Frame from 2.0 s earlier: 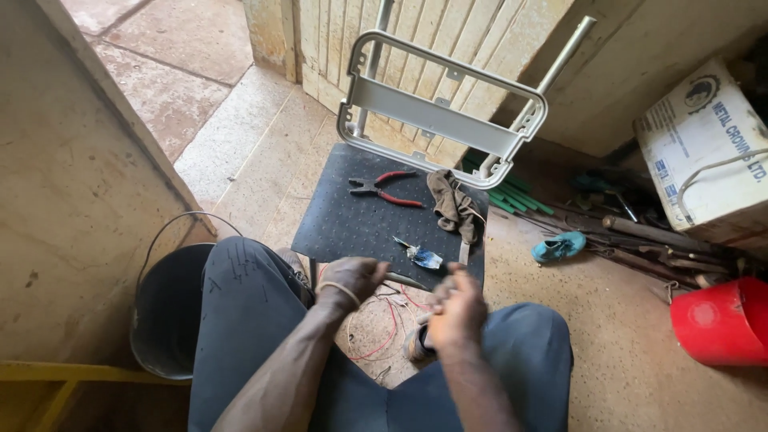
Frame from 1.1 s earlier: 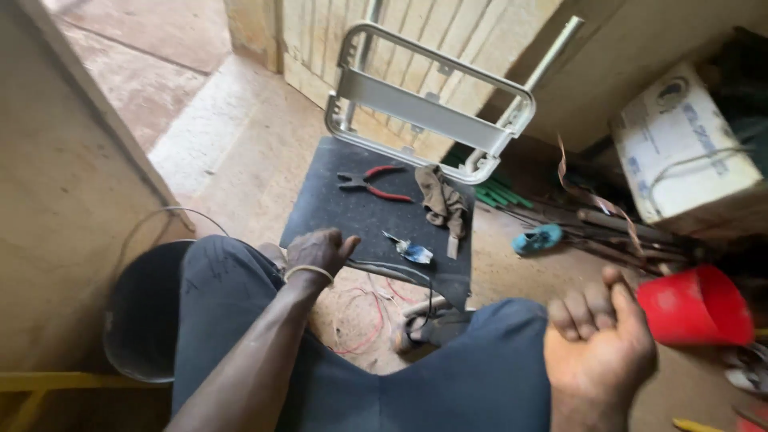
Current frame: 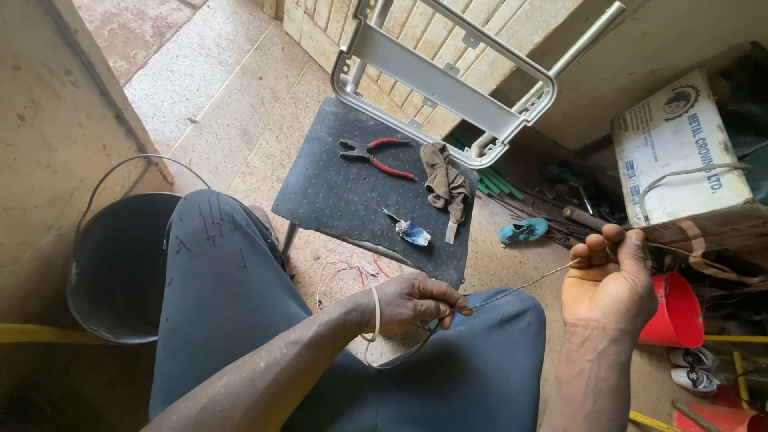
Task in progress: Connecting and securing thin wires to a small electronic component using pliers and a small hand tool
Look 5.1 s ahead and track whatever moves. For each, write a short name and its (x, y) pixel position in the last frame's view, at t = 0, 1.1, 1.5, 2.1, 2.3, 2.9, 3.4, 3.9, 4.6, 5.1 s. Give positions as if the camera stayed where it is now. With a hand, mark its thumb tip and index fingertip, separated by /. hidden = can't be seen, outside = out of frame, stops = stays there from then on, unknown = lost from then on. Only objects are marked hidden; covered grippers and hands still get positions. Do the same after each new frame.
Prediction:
thin black insulated wire: (514, 290) (440, 278) (384, 231) (367, 244) (367, 236) (350, 214) stops
left hand: (446, 312)/(468, 314) (428, 276)/(441, 275) (376, 200)/(384, 201) (363, 202)/(358, 205) (356, 200)/(350, 207) (342, 181)/(337, 187) (338, 189)/(327, 190) (345, 198)/(330, 185) (367, 221)/(339, 193) (366, 214)/(342, 192)
right hand: (644, 234)/(628, 228) (436, 115)/(438, 114) (397, 251)/(392, 241) (374, 285)/(374, 283) (371, 281)/(374, 283) (371, 267)/(364, 269) (376, 264)/(378, 277) (383, 258)/(381, 272) (381, 253)/(372, 272) (393, 238)/(402, 224)

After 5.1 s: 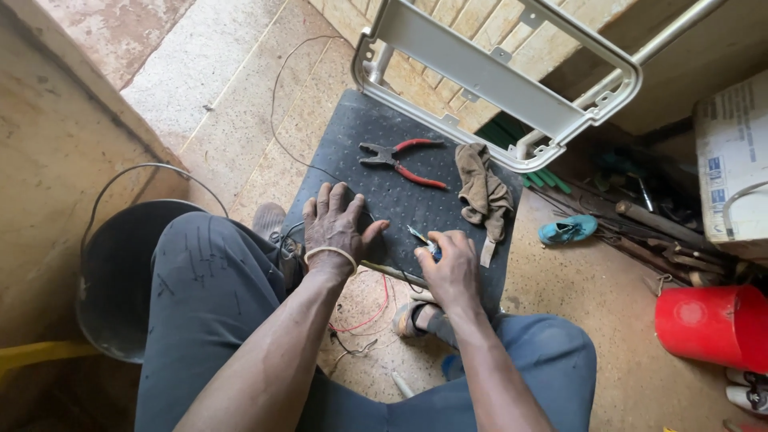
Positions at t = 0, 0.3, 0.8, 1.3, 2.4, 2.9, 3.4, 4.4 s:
small blue-green razor blade: (416, 234) (423, 230) (422, 224) (458, 216) (463, 214) (442, 213) (402, 219) (378, 213)
right hand: (418, 253)/(429, 237) (431, 241)/(428, 238) (432, 234)/(428, 232) (448, 233)/(452, 208) (449, 217)/(457, 213) (439, 222)/(431, 210) (410, 226)/(404, 215) (385, 216)/(380, 210)

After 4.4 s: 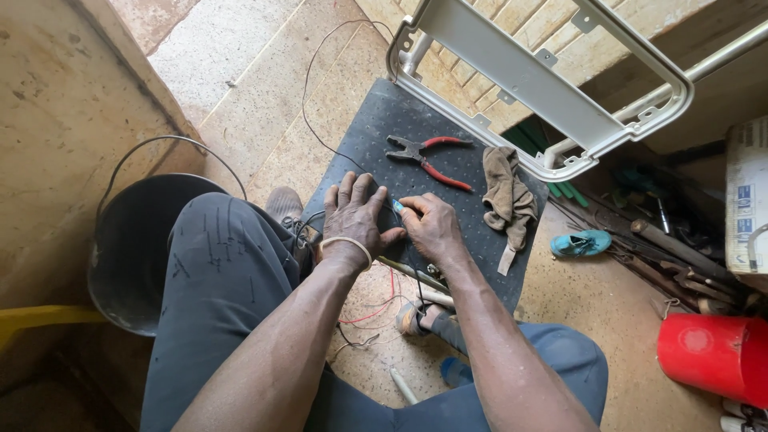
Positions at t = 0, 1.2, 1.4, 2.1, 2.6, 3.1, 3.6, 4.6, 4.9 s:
small blue-green razor blade: (397, 208) (399, 212) (399, 214) (401, 220) (401, 223) (402, 226) (403, 230) (408, 237) (408, 234)
left hand: (403, 237)/(381, 192) (405, 241)/(383, 193) (404, 240)/(383, 192) (405, 247)/(382, 192) (405, 248)/(383, 192) (409, 253)/(383, 192) (408, 253)/(382, 191) (398, 243)/(382, 190) (392, 214)/(393, 190)
right hand: (405, 212)/(399, 205) (406, 219)/(399, 209) (407, 222)/(400, 211) (406, 228)/(402, 217) (405, 231)/(401, 219) (405, 232)/(402, 219) (408, 237)/(403, 226) (413, 246)/(407, 232) (414, 244)/(407, 231)

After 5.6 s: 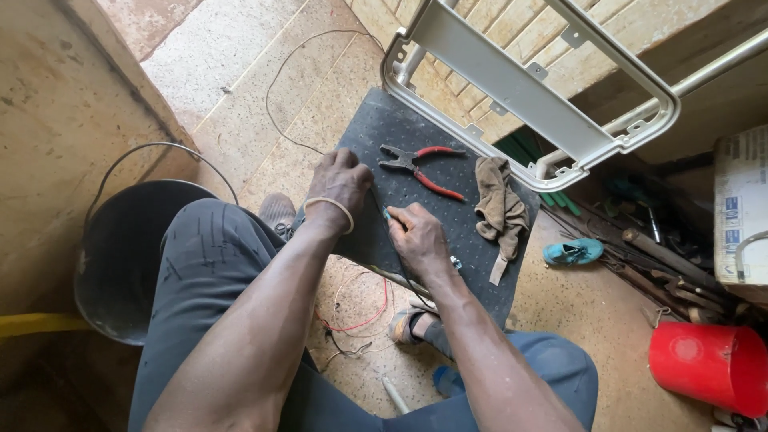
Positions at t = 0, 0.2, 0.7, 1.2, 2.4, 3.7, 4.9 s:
thin black insulated wire: (377, 203) (376, 204) (379, 203) (377, 206) (380, 211) (380, 216) (382, 221)
small blue-green razor blade: (386, 215) (384, 216) (383, 214) (385, 218) (388, 228) (391, 238) (394, 251)
right hand: (391, 224)/(387, 210) (389, 225)/(385, 211) (388, 223)/(384, 212) (390, 227)/(386, 215) (391, 236)/(388, 225) (396, 248)/(390, 235) (398, 261)/(393, 248)

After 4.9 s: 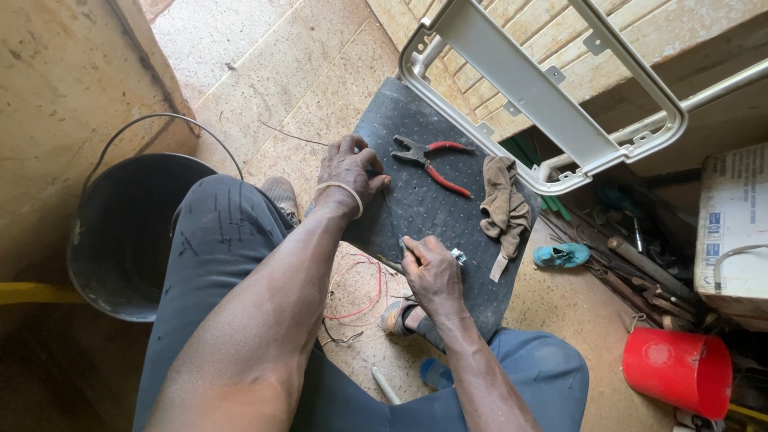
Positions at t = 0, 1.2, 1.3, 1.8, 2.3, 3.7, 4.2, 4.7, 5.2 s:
thin black insulated wire: (390, 214) (391, 216) (392, 216) (391, 219) (392, 218) (375, 195) (368, 190) (446, 229) (442, 290)
small blue-green razor blade: (402, 244) (404, 252) (404, 252) (405, 260) (407, 267) hidden (393, 234) (476, 222) (479, 234)
left hand: (389, 184)/(377, 173) (389, 185)/(376, 173) (389, 184)/(376, 174) (389, 183)/(377, 173) (389, 183)/(377, 172) (362, 138)/(350, 142) (356, 128)/(347, 131) (440, 233)/(448, 228) (437, 293)/(442, 283)
right hand: (405, 254)/(401, 241) (408, 263)/(404, 250) (408, 262)/(403, 250) (408, 268)/(405, 255) (412, 273)/(407, 261) (404, 270)/(401, 263) (401, 244)/(398, 236) (466, 218)/(460, 226) (467, 233)/(453, 236)

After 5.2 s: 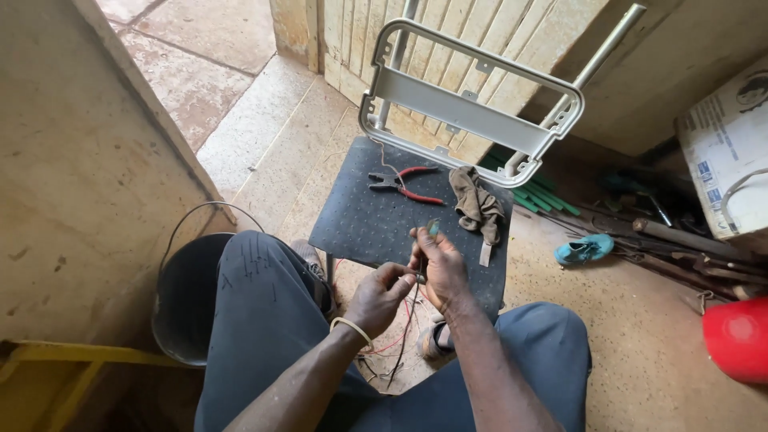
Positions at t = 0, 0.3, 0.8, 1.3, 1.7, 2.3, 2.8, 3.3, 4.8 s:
thin black insulated wire: (418, 278) (406, 283) (415, 286) (415, 280) (394, 274) (384, 307) (416, 265) (391, 258) (372, 239)
small blue-green razor blade: (433, 227) (427, 231) (458, 245) (454, 246) (421, 274) (503, 294) (513, 202) (417, 107) (395, 262)
left hand: (412, 281)/(418, 274) (405, 281)/(407, 291) (402, 283)/(402, 292) (398, 261)/(394, 275) (390, 265)/(376, 270) (321, 235)/(314, 241) (362, 229)/(345, 217) (377, 215)/(385, 231) (351, 205)/(350, 201)
right hand: (422, 227)/(416, 234) (414, 231)/(408, 234) (443, 246)/(439, 251) (443, 243)/(434, 247) (408, 272)/(401, 279) (487, 315)/(472, 296) (497, 201)/(481, 215) (406, 111)/(397, 122) (398, 267)/(400, 264)

